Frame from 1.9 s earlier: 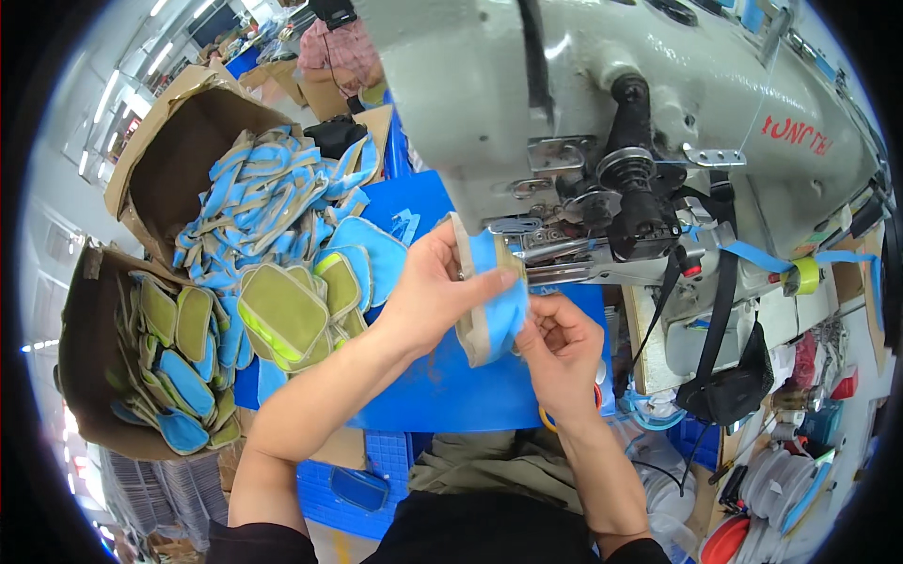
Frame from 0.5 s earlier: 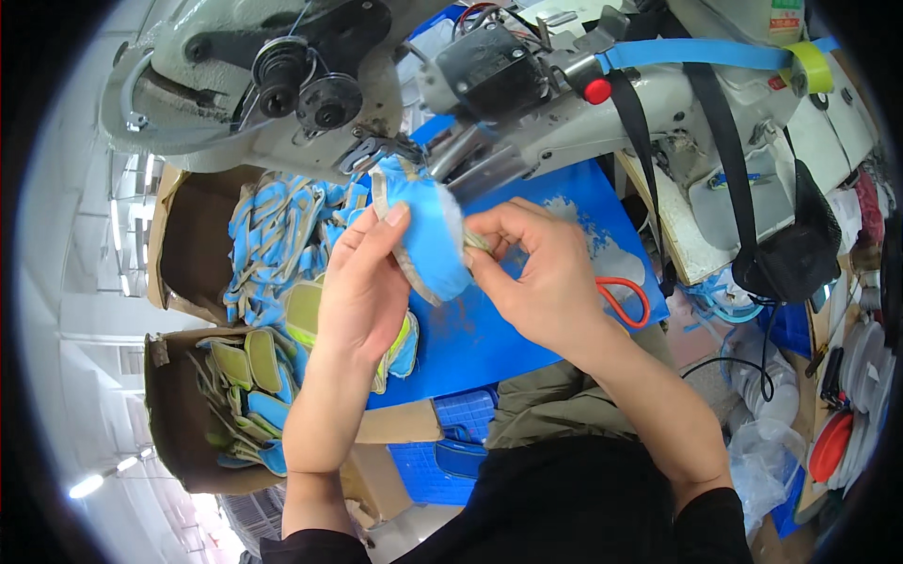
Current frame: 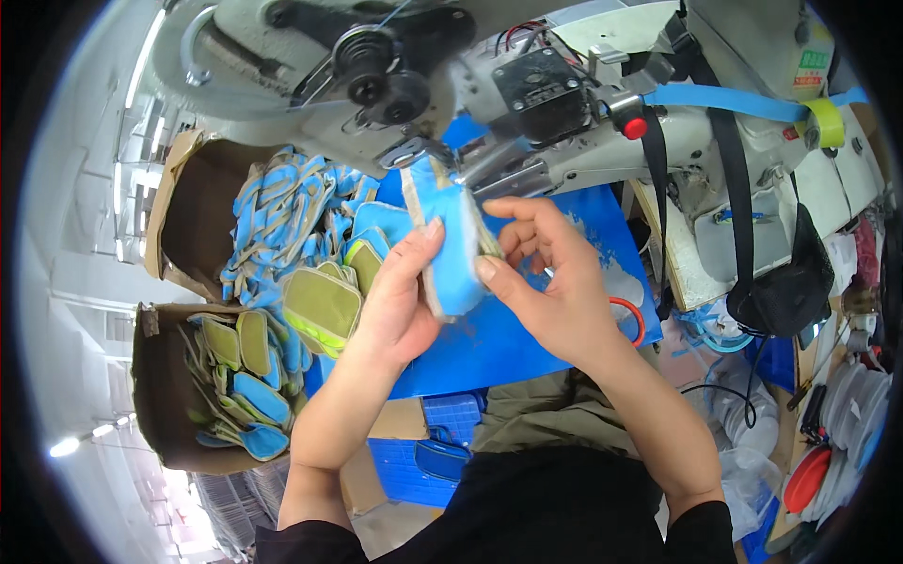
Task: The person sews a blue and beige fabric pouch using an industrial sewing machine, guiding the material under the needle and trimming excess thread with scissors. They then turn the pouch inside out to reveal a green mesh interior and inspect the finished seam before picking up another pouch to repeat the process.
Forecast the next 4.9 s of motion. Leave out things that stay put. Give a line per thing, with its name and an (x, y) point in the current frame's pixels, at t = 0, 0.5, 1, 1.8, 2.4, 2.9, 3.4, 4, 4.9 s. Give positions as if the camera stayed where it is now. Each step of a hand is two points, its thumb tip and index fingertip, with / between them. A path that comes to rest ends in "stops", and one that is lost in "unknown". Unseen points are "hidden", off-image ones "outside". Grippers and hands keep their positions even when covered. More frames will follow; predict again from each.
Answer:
left hand: (432, 227)/(463, 225) (448, 264)/(474, 248) (471, 294)/(478, 265) (468, 292)/(484, 271) (465, 293)/(478, 285) (468, 289)/(483, 278) (461, 307)/(477, 292) (442, 296)/(442, 266) (442, 254)/(467, 253)
right hand: (487, 267)/(492, 216) (504, 348)/(498, 306) (467, 324)/(478, 236) (471, 319)/(472, 237) (464, 319)/(482, 230) (462, 283)/(464, 231) (498, 342)/(494, 296) (483, 300)/(488, 305) (488, 267)/(509, 266)

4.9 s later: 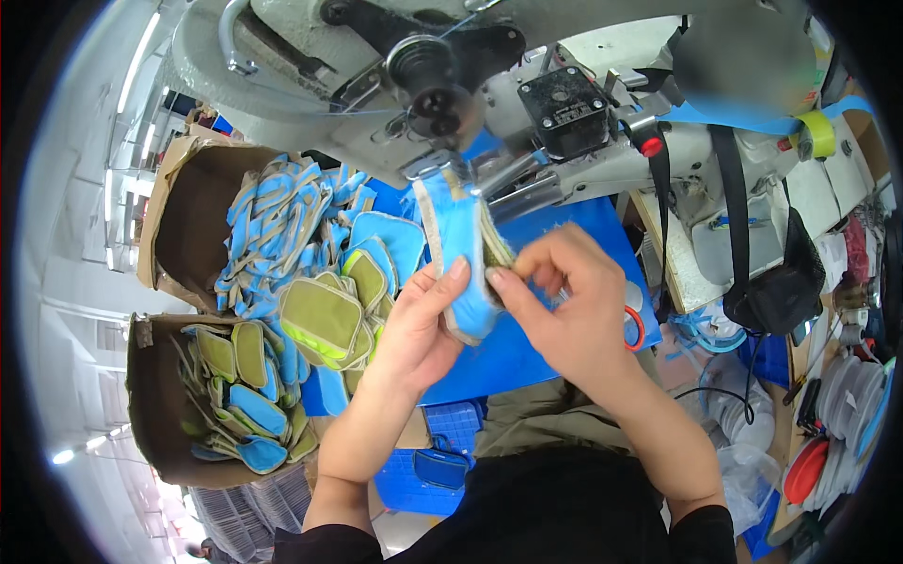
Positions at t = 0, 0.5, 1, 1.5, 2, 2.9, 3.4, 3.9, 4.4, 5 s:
left hand: (455, 264)/(479, 262) (462, 274)/(489, 275) (471, 283)/(498, 287) (499, 313)/(507, 301) (512, 338)/(505, 304) (500, 335)/(505, 306) (508, 333)/(516, 326) (509, 338)/(520, 326) (486, 340)/(495, 321) (477, 258)/(466, 241)
right hand: (501, 276)/(522, 275) (496, 264)/(499, 248) (492, 245)/(503, 247) (493, 278)/(500, 259) (512, 321)/(509, 304) (494, 299)/(502, 281) (497, 256)/(501, 239) (490, 292)/(497, 267) (498, 294)/(508, 290) (500, 274)/(509, 251)

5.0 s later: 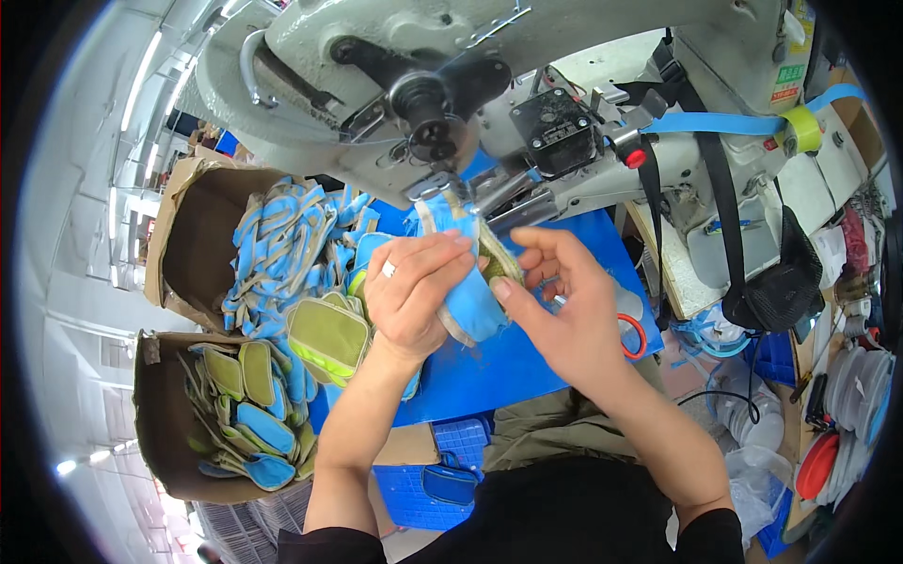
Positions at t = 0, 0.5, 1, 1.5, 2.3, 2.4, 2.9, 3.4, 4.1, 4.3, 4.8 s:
blue, beige and green fabric pouch: (471, 275) (471, 270) (483, 254) (483, 255) (464, 262) (461, 262) (479, 252) (466, 260) (474, 257) (476, 254) (467, 253)
left hand: (479, 274)/(468, 258) (488, 283)/(477, 266) (494, 283)/(495, 257) (480, 275)/(491, 238) (471, 276)/(469, 259) (476, 268)/(469, 250) (487, 279)/(487, 257) (477, 254)/(471, 236) (474, 282)/(489, 263) (475, 281)/(487, 261) (461, 275)/(477, 261)
right hand: (502, 288)/(510, 266) (500, 297)/(504, 285) (509, 301)/(518, 295) (504, 288)/(511, 278) (499, 271)/(502, 257) (501, 272)/(503, 258) (507, 274)/(509, 262) (493, 261)/(500, 246) (500, 270)/(503, 260) (503, 269)/(505, 259) (492, 261)/(496, 247)

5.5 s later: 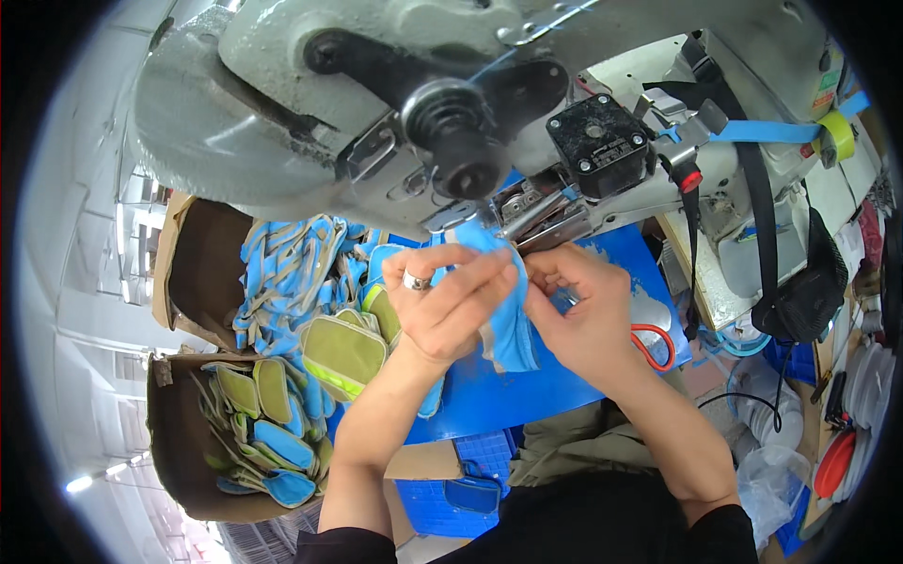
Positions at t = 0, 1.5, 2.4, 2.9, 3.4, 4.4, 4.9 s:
blue, beige and green fabric pouch: (505, 289) (499, 288) (509, 302) (506, 301) (512, 305) (498, 310) (507, 309)
left hand: (500, 291)/(508, 274) (507, 265)/(489, 233) (569, 355)/(553, 319) (509, 313)/(507, 294) (484, 251)/(483, 235) (452, 248)/(479, 242) (507, 260)/(488, 230)
right hand: (529, 286)/(527, 270) (522, 287)/(519, 273) (552, 322)/(547, 303) (525, 306)/(522, 296) (532, 308)/(528, 299) (510, 303)/(511, 289) (522, 304)/(516, 288)

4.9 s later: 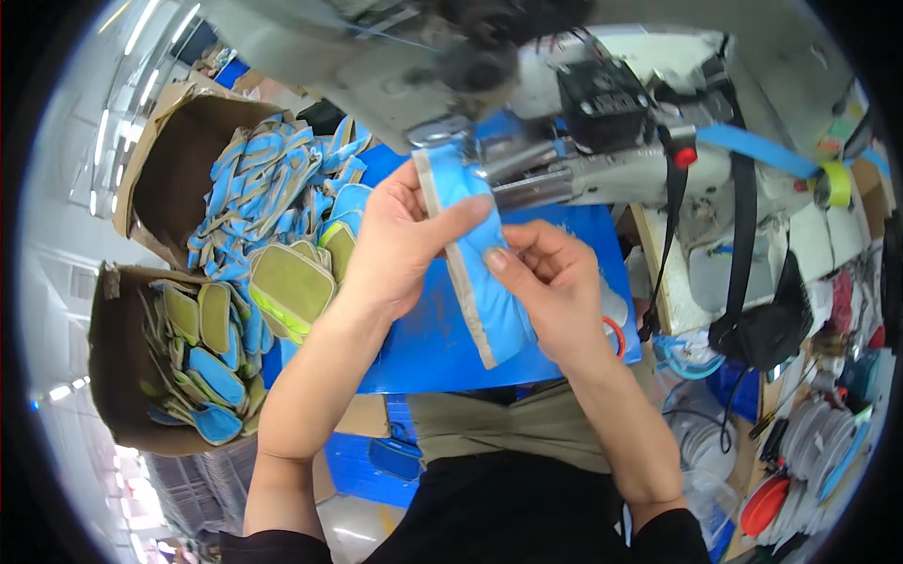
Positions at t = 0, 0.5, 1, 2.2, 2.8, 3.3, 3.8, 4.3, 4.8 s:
blue, beige and green fabric pouch: (473, 257) (478, 264) (470, 253) (467, 255) (463, 257) (466, 241) (488, 174) (466, 172) (456, 156)
left hand: (484, 205)/(471, 174) (503, 194)/(484, 165) (460, 210)/(459, 191) (440, 187)/(450, 175) (449, 135)/(456, 139) (461, 127)/(468, 124) (433, 99)/(444, 104) (401, 176)/(421, 184) (486, 205)/(472, 203)
right hand: (489, 255)/(486, 238) (502, 251)/(494, 231) (496, 262)/(493, 237) (476, 234)/(469, 221) (502, 231)/(489, 215) (514, 243)/(498, 227) (586, 226)/(584, 198) unknown

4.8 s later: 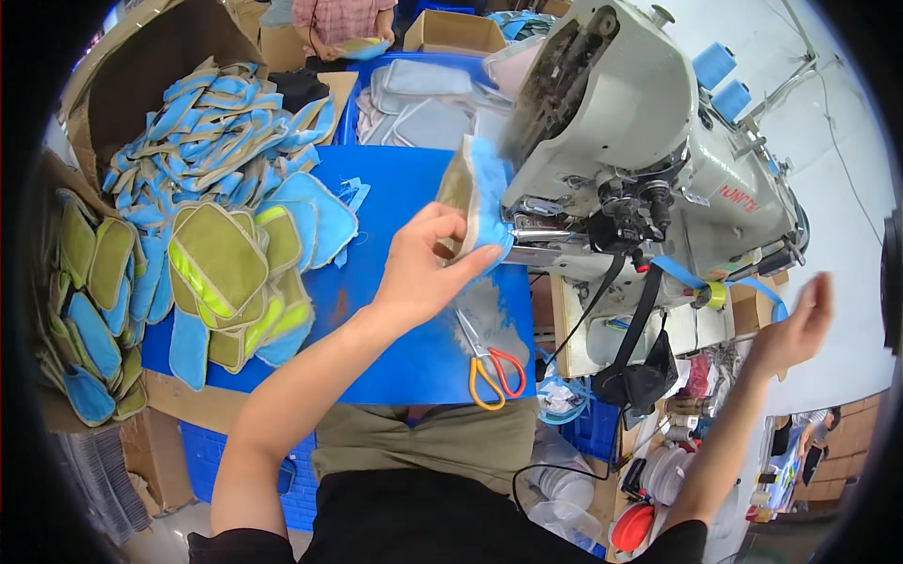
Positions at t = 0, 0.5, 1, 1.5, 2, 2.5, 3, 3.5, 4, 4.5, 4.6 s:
blue, beige and green fabric pouch: (474, 202) (468, 223) (403, 299) (414, 313) (424, 327) (430, 350) (436, 439) (437, 471) (446, 475) (451, 443) (450, 440)
scissors with red and yellow handles: (484, 358) (484, 358) (488, 364) (494, 366) (508, 367) (498, 311) stops
left hand: (497, 253)/(478, 246) (458, 291)/(442, 294) (420, 349)/(414, 350) (435, 358)/(431, 355) (434, 356)/(432, 351) (441, 296)/(446, 280) (394, 396)/(400, 394) (388, 466)/(405, 466) (444, 455)/(454, 466) (418, 414)/(432, 440) (412, 410)/(426, 436)
right hand: (811, 285)/(823, 275) (819, 248)/(808, 240) (503, 399)/(513, 363) (474, 392)/(499, 354) (493, 378)/(513, 353) (492, 348)/(502, 330) (473, 394)/(480, 420) (483, 435)/(493, 451) (472, 419)/(477, 439) (502, 389)/(507, 418) (500, 389)/(504, 418)

